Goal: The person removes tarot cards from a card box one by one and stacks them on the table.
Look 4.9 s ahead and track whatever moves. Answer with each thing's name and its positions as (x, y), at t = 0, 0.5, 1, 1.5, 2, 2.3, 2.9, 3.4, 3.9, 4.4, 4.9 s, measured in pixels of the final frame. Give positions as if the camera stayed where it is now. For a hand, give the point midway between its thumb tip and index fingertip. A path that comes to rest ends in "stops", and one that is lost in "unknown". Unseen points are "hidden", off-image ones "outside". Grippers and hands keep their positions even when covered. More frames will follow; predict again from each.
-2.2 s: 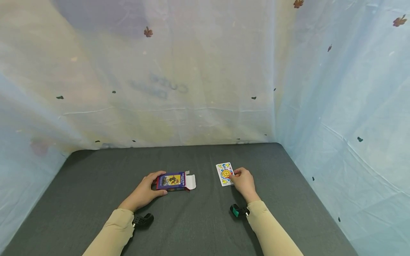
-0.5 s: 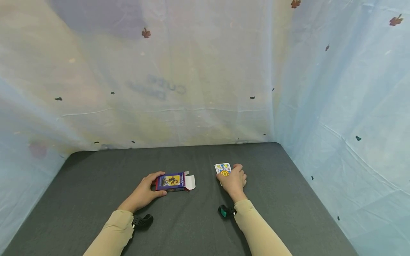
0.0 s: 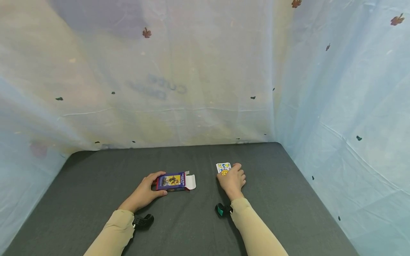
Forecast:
right hand: (224, 170) (224, 170) (224, 171) (224, 169) (209, 168) (197, 171) (186, 179) (184, 180) (183, 182) (183, 185) (184, 186)

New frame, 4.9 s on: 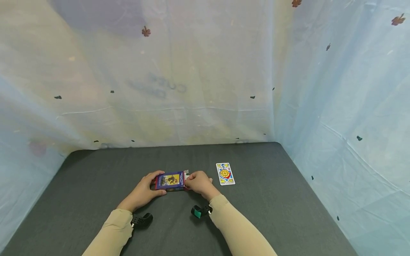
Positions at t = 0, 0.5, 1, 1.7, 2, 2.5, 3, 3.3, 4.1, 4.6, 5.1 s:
tarot card with figure against blue sky: hidden (186, 176) (188, 178) (190, 179) (190, 180) (191, 179) (192, 180) (193, 180) (196, 182) (199, 179) (220, 165)
right hand: (183, 185) (184, 182) (189, 180) (189, 176) (189, 177) (190, 176) (192, 176) (194, 177) (196, 180) (202, 177) (222, 167)

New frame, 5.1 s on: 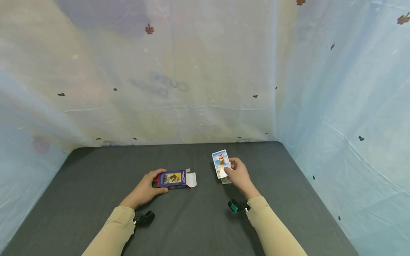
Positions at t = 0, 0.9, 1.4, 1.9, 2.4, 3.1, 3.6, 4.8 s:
tarot card with figure against blue sky: (222, 164) (227, 167) (228, 167) (227, 168) (227, 169) (227, 170) stops
right hand: (223, 165) (230, 168) (232, 169) (231, 171) (231, 172) (231, 173) (231, 175) (228, 175)

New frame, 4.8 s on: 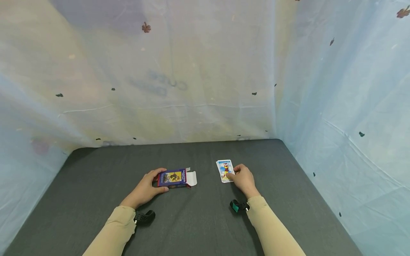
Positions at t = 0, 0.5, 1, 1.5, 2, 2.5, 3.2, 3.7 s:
right hand: (228, 174) (228, 173) (223, 166) (225, 164) (224, 170) (225, 171) (225, 171) (209, 166)

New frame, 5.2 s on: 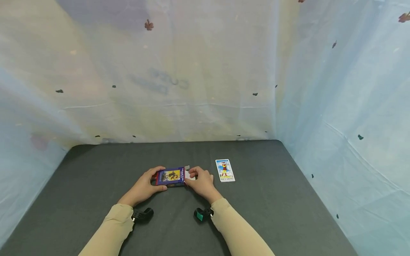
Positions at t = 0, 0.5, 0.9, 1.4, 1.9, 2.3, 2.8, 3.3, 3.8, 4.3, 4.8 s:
tarot card with yellow-robed figure: hidden (187, 174) (187, 174) (188, 174) (189, 176) (189, 176) (188, 176) (193, 175) (196, 177) (197, 180) (197, 181)
right hand: (183, 177) (184, 177) (184, 176) (186, 175) (190, 172) (189, 172) (186, 173) (194, 169) (197, 172) (197, 175) (197, 177)

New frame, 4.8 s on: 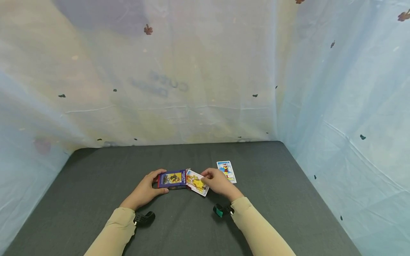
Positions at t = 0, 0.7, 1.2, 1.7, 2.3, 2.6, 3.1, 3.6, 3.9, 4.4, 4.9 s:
tarot card with yellow-robed figure: (198, 183) (225, 165) (228, 167) (227, 168) (227, 170) stops
right hand: (198, 179) (228, 168) (232, 169) (231, 170) (232, 171) (233, 172) (232, 173) stops

